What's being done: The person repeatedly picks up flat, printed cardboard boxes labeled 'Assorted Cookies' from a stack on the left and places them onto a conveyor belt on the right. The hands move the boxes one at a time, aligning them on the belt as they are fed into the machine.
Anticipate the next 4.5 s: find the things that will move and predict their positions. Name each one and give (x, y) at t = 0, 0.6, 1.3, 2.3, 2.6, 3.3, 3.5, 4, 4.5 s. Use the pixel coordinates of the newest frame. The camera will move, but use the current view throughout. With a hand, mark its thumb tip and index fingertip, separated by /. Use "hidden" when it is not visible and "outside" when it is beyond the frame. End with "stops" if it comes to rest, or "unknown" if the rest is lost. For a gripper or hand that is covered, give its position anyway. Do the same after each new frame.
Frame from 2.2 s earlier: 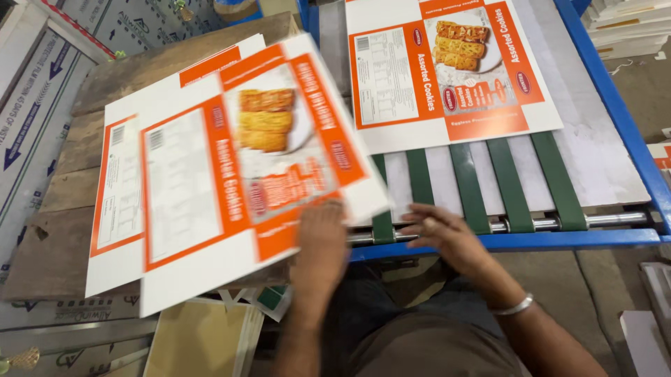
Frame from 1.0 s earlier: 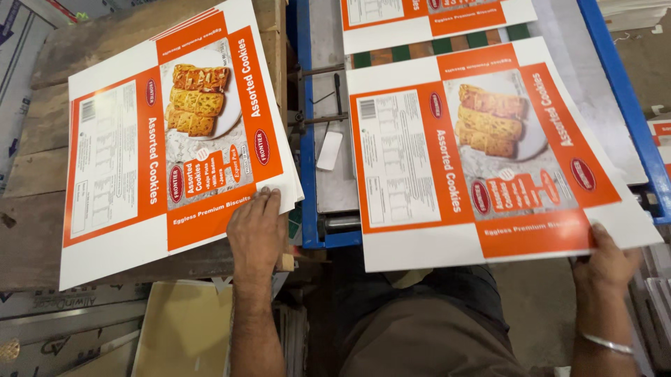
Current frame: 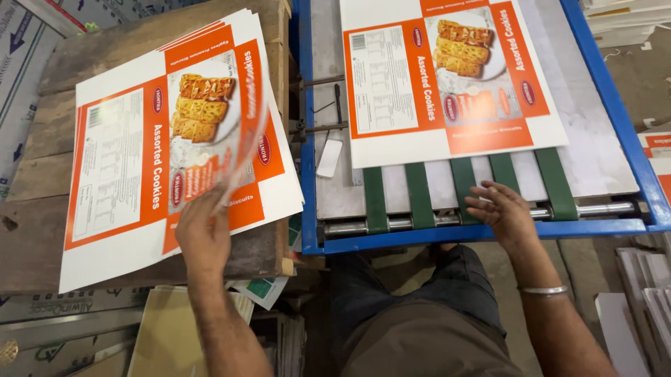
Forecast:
flat orange and white cookie box: (173, 147) (344, 153) (486, 162) (419, 19) stops
flat orange and white cookie box: (267, 178) (267, 178) (267, 178) (178, 150) (233, 168) (460, 125) (483, 138) (476, 151) (463, 112)
left hand: (227, 207)/(225, 188) (365, 240)/(347, 205) (280, 212)/(280, 196) (251, 222)/(247, 198) (320, 220)/(321, 197) (290, 221)/(281, 194) (278, 214)/(276, 194) (280, 215)/(277, 199) (280, 219)/(278, 199)
right hand: (492, 189)/(483, 182) (478, 186)/(480, 172) (602, 235)/(617, 217) (497, 191)/(491, 185) (429, 214)/(416, 201) (567, 182)/(584, 170) (587, 203)/(604, 190) (589, 208)/(605, 194) (533, 181)/(525, 178)

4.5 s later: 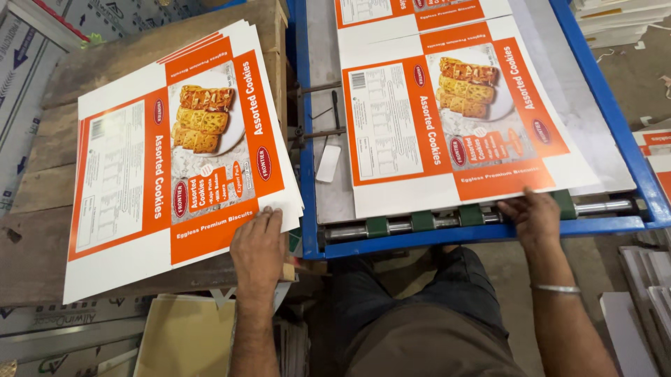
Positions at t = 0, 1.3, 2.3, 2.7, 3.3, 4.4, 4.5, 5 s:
flat orange and white cookie box: (456, 120) (442, 33) (442, 33) (442, 33) hidden hidden hidden hidden
flat orange and white cookie box: (180, 162) (371, 152) (469, 134) (451, 108) (439, 60) (439, 60) (439, 60) hidden
flat orange and white cookie box: hidden (175, 161) (175, 161) (175, 161) (274, 168) (477, 170) (473, 159) (462, 116)
left hand: (279, 230)/(276, 210) (357, 240)/(340, 207) (284, 227)/(278, 211) (283, 232)/(278, 210) (389, 234)/(376, 203) (276, 226)/(272, 210) stops
right hand: (527, 186)/(519, 182) (490, 188)/(492, 174) (569, 180)/(587, 175) (513, 183)/(505, 179) (398, 218)/(382, 206) (597, 237)/(612, 216) (593, 224)/(614, 212) (547, 177)/(545, 171)

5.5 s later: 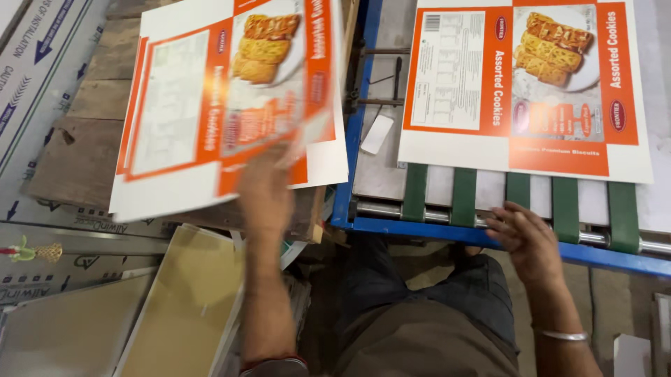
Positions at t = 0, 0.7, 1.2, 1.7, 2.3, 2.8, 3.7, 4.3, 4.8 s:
flat orange and white cookie box: (225, 94) (481, 118) (533, 156) (546, 128) (539, 62) (539, 62) (539, 62) (539, 62) hidden
flat orange and white cookie box: (320, 157) (320, 157) (320, 157) (320, 157) (230, 91) (265, 107) (537, 138) (544, 115) (463, 60)
left hand: (283, 162)/(285, 147) (333, 199)/(315, 166) (308, 178)/(308, 162) (310, 182)/(307, 164) (251, 158)/(252, 140) (321, 175)/(325, 152) (312, 175)/(308, 156) (304, 175)/(302, 160) (298, 183)/(298, 156)
right hand: (519, 215)/(507, 203) (594, 197)/(614, 180) (629, 256)/(654, 236) (634, 210)/(655, 200) (555, 209)/(545, 201) (478, 210)/(462, 192) (650, 238)/outside (642, 205)/(662, 192) (546, 203)/(533, 195)

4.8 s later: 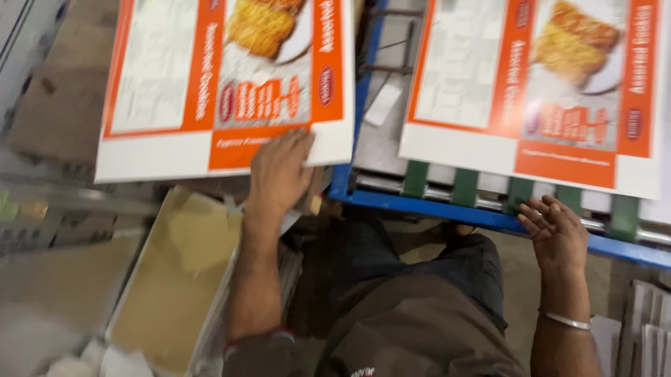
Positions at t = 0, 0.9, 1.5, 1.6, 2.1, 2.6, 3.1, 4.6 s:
flat orange and white cookie box: (225, 68) (479, 113) (528, 167) (534, 168) (567, 112) (575, 49) stops
flat orange and white cookie box: hidden (222, 64) (222, 64) (222, 64) (222, 64) (222, 64) (243, 69) (551, 127)
left hand: (307, 163)/(310, 134) (338, 162)/(319, 122) (313, 154)/(310, 136) (313, 155)/(312, 137) (315, 155)/(313, 135) (316, 160)/(314, 135) (317, 146)/(322, 120) (334, 160)/(322, 130)
right hand: (558, 204)/(545, 194) (612, 199)/(617, 182) (628, 280)/(654, 265) (626, 287)/(653, 270) (638, 202)/(661, 193) (532, 212)/(522, 204) (478, 200)/(464, 185) (626, 228)/(649, 219)

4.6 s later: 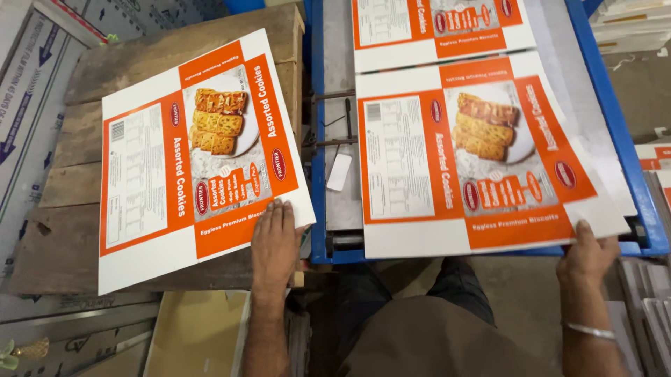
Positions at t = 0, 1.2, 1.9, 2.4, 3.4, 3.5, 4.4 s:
flat orange and white cookie box: (477, 157) (424, 67) (424, 67) (424, 67) (424, 67) (424, 67) hidden
flat orange and white cookie box: (199, 162) (196, 168) (327, 161) (482, 155) (455, 86) stops
flat orange and white cookie box: hidden hidden (196, 162) (196, 162) (196, 162) (201, 154) (436, 148)
left hand: (304, 226)/(286, 203) (258, 239)/(255, 215) (347, 252)/(329, 218) (280, 229)/(273, 210) (282, 236)/(276, 211) (268, 229)/(265, 209) (315, 237)/(285, 208)
right hand: (581, 223)/(596, 210) (463, 223)/(452, 213) (452, 201)/(453, 190) (579, 227)/(594, 215) (494, 200)/(488, 196) (492, 203)/(484, 199) (566, 191)/(577, 174)

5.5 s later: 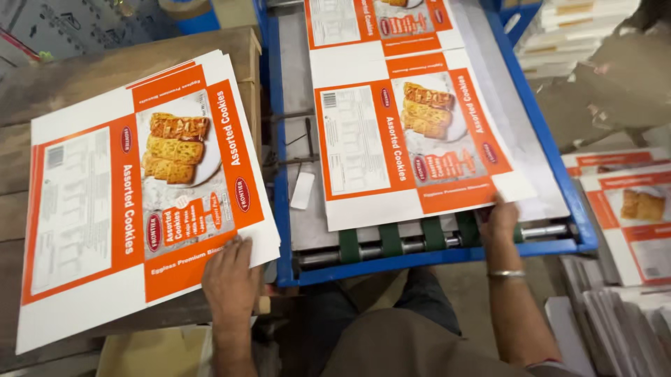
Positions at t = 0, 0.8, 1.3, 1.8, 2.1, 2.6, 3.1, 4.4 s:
flat orange and white cookie box: (414, 141) (390, 37) (390, 37) (390, 37) (390, 37) (390, 37) (390, 37) hidden
flat orange and white cookie box: (147, 194) (149, 197) (297, 167) (446, 156) (440, 165) (422, 124) (410, 95) (410, 95)
flat orange and white cookie box: hidden (143, 194) (143, 194) (143, 194) (143, 194) (143, 194) (148, 192) (444, 150)
left hand: (260, 256)/(247, 238) (218, 258)/(211, 238) (365, 260)/(346, 224) (265, 254)/(254, 230) (262, 254)/(257, 229) (270, 256)/(259, 233) (216, 258)/(212, 236) (263, 254)/(253, 236)
right hand: (503, 190)/(501, 185) (490, 199)/(478, 150) (414, 202)/(411, 196) (540, 214)/(553, 202) (538, 222)/(551, 211) (495, 175)/(498, 170) (454, 214)/(447, 210) (532, 206)/(545, 196)

